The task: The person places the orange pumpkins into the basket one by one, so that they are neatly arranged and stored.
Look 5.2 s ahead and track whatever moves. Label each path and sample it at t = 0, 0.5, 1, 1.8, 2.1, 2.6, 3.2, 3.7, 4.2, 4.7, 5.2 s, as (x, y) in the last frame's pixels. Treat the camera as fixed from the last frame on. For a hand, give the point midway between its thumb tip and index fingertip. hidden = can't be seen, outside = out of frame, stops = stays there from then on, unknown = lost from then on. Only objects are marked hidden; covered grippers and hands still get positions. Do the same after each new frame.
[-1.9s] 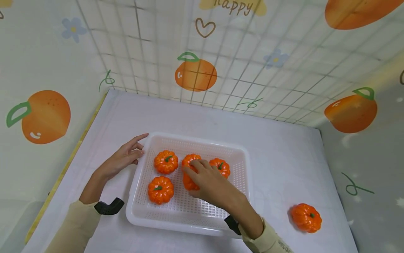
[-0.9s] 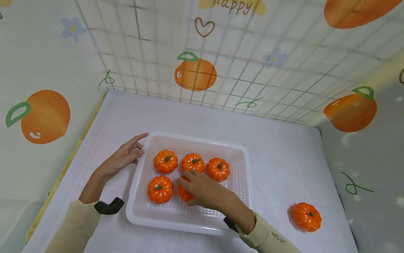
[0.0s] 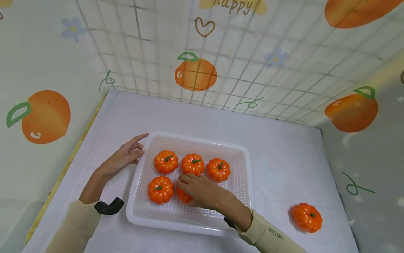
small orange pumpkin: (307, 217) (307, 217) (307, 217) (307, 217) (307, 217) (307, 217) (308, 217) (309, 213) (306, 202) (301, 191) (291, 184)
right hand: (196, 192) (194, 191) (205, 178) (270, 171) (294, 181) (308, 197) (310, 204) (311, 200) (308, 189) (302, 180) (292, 174)

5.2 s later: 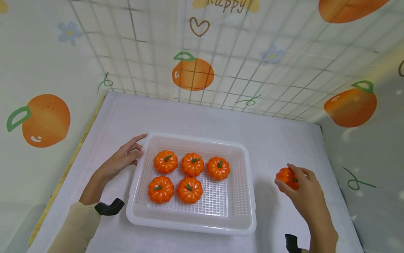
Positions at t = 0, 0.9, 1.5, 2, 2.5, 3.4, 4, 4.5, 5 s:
small orange pumpkin: (288, 180) (262, 172) (246, 171) (232, 172) (224, 176) (215, 185) (212, 190) (212, 194) (211, 195)
right hand: (291, 171) (267, 164) (250, 165) (236, 169) (228, 176) (221, 185) (219, 189) (218, 193) (219, 196)

